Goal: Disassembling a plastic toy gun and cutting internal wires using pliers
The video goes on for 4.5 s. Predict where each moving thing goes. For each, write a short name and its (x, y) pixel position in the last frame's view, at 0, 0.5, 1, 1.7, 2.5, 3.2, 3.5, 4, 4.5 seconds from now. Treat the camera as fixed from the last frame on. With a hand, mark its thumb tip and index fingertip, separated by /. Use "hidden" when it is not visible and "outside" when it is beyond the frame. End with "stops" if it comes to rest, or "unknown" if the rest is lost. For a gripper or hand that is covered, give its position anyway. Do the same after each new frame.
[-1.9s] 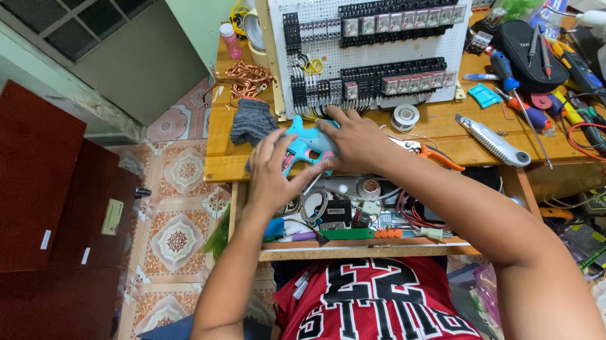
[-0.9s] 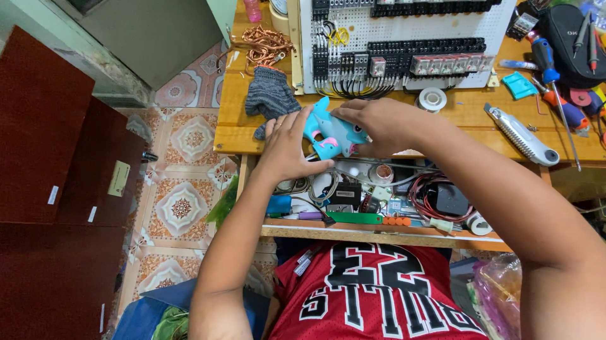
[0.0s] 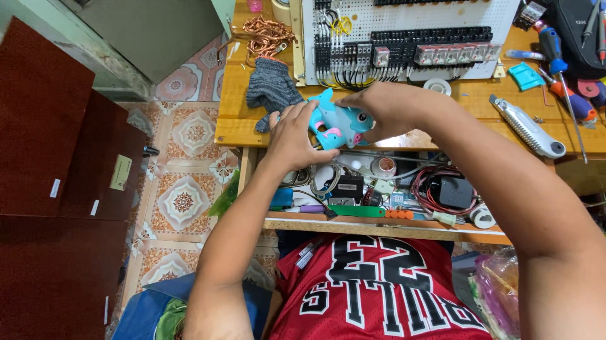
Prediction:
turquoise toy gun half with pink mechanism and batteries: (333, 130) (328, 130) (327, 128) (321, 118) (321, 117) (321, 122) (327, 120) (336, 112) (339, 114)
turquoise dolphin-shaped toy gun shell cover: (341, 122) (332, 120) (327, 121) (329, 114) (350, 108) (335, 123) (336, 115) (377, 83) (451, 83)
left hand: (335, 152)/(316, 102) (340, 157)/(318, 101) (341, 161)/(317, 102) (307, 136)/(296, 109) (311, 134)/(298, 108) (311, 135)/(293, 117) stops
right hand: (366, 136)/(343, 104) (345, 149)/(323, 123) (345, 151)/(328, 130) (340, 133)/(329, 122) (316, 123)/(317, 116) (311, 123)/(318, 112) (318, 115)/(323, 107) (364, 88)/(371, 80) (475, 73)/(495, 66)

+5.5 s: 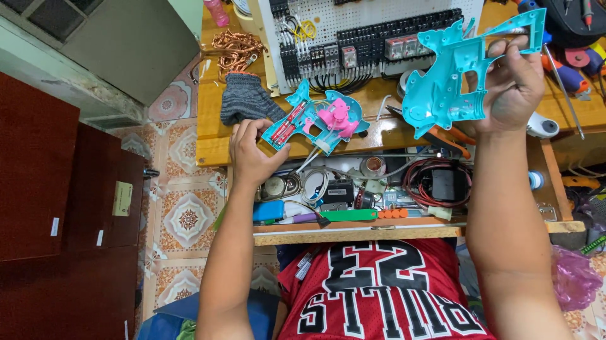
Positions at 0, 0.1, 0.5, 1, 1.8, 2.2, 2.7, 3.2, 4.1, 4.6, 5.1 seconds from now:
turquoise dolphin-shaped toy gun shell cover: (454, 77) (456, 77) (452, 78) (453, 80) (453, 81) (454, 80) (454, 81) (454, 82) (453, 83) outside outside
right hand: (517, 49)/(518, 41) (517, 49)/(519, 41) (513, 49)/(513, 42) (511, 50)/(511, 45) (512, 50)/(512, 46) (511, 50)/(513, 46) (512, 52)/(511, 46) (512, 50)/(512, 45) (508, 51)/(508, 45) outside outside

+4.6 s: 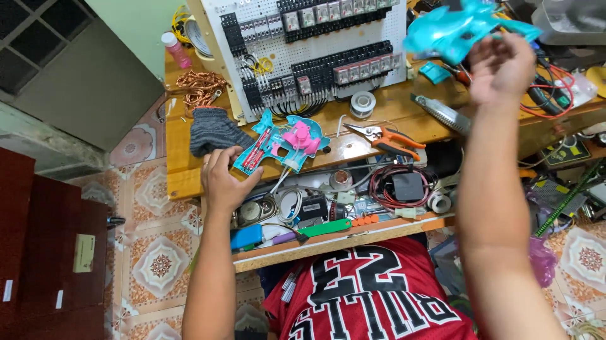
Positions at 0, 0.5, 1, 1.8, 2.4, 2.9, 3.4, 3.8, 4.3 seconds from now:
turquoise toy gun half with pink mechanism and batteries: (282, 141) (280, 144) (281, 143) (283, 141) (300, 136) (299, 142) (298, 161) (298, 165) (301, 167)
turquoise dolphin-shaped toy gun shell cover: (456, 30) (493, 19) (486, 32) (460, 38) stops
left hand: (259, 169)/(241, 152) (259, 172)/(243, 155) (260, 169)/(243, 156) (267, 168)/(246, 158) (294, 175)/(270, 153) (276, 148)/(286, 157) (279, 161)/(279, 173) (282, 165)/(279, 179) (282, 164)/(283, 177)
right hand: (510, 36)/(510, 43) (536, 30)/(530, 36) (512, 60)/(524, 41) (321, 151)/(323, 116) (333, 138)/(337, 102) (334, 143)/(334, 111) (331, 146)/(323, 140) (328, 153)/(323, 150) (328, 158)/(328, 155)

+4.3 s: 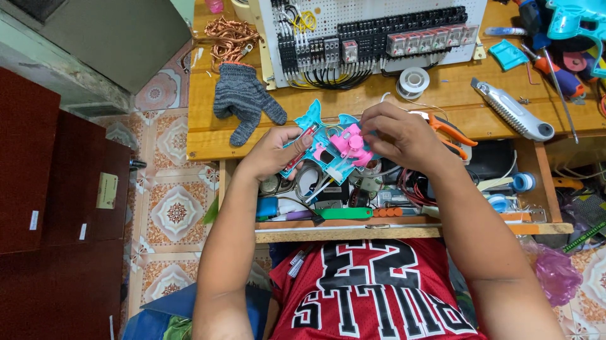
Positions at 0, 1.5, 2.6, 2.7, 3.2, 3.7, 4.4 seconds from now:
turquoise toy gun half with pink mechanism and batteries: (330, 143) (329, 140) (328, 139) (328, 139) (316, 113) (324, 132) (329, 140)
left hand: (310, 137)/(309, 151) (309, 136)/(307, 149) (309, 135)/(305, 148) (310, 135)/(306, 148) (291, 117)/(296, 130) (302, 126)/(300, 142) (308, 134)/(305, 147)
right hand: (363, 138)/(364, 134) (368, 124)/(371, 126) (371, 121)/(375, 124) (368, 124)/(371, 124) (379, 110)/(378, 87) (368, 120)/(364, 100) (360, 128)/(360, 125)

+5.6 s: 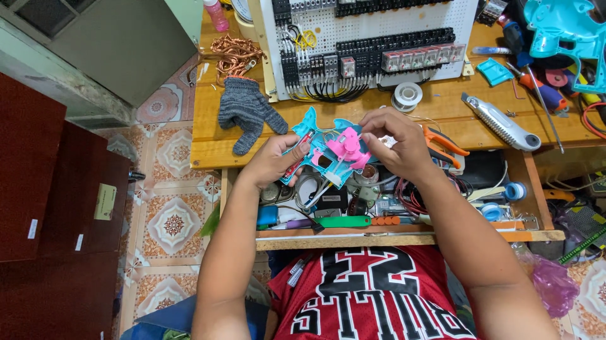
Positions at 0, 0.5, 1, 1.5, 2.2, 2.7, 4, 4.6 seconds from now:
turquoise toy gun half with pink mechanism and batteries: (328, 148) (319, 122) (330, 124) (331, 126) (328, 122) (316, 111) (314, 109) (293, 99)
left hand: (309, 143)/(305, 156) (298, 129)/(302, 138) (306, 136)/(312, 139) (298, 132)/(314, 143) (293, 131)/(308, 127) (286, 125)/(298, 120) (282, 123)/(294, 124) (272, 121)/(281, 118)
right hand: (362, 133)/(364, 132) (373, 126)/(372, 100) (371, 125)/(374, 100) (373, 123)/(374, 99) (377, 118)/(377, 91) (377, 119)/(381, 86) (358, 143)/(368, 97) (358, 144)/(367, 99)

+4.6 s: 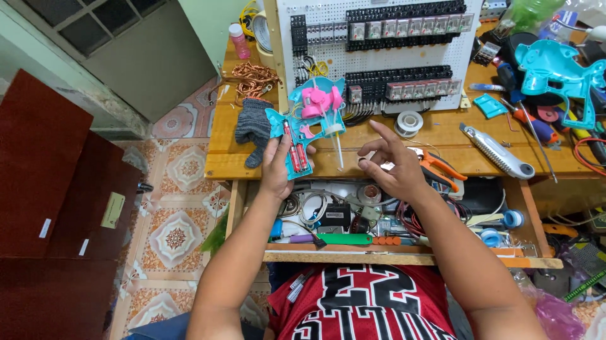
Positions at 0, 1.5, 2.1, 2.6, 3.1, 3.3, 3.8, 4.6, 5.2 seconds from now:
turquoise toy gun half with pink mechanism and batteries: (305, 118) (186, 96) (188, 92) (223, 101) (248, 126) (251, 121) (256, 121) (263, 117) (263, 117)
small pink bottle with white cap: (240, 42) (233, 30) (260, 50) (301, 81) (383, 139) (384, 141) (375, 147) (357, 135) (358, 138)
left hand: (285, 136)/(293, 135) (182, 120)/(186, 111) (183, 121)/(193, 113) (213, 130)/(224, 121) (256, 147)/(268, 148) (261, 139)/(268, 143) (275, 149)/(264, 145) (349, 141)/(342, 123) (356, 134)/(367, 124)
right hand: (363, 163)/(373, 121) (232, 42)/(233, 9) (225, 27)/(219, 2) (307, 98)/(295, 43) (390, 142)/(396, 105) (389, 144)/(398, 109) (378, 151)/(387, 113) (354, 142)/(357, 105) (358, 152)/(357, 128)

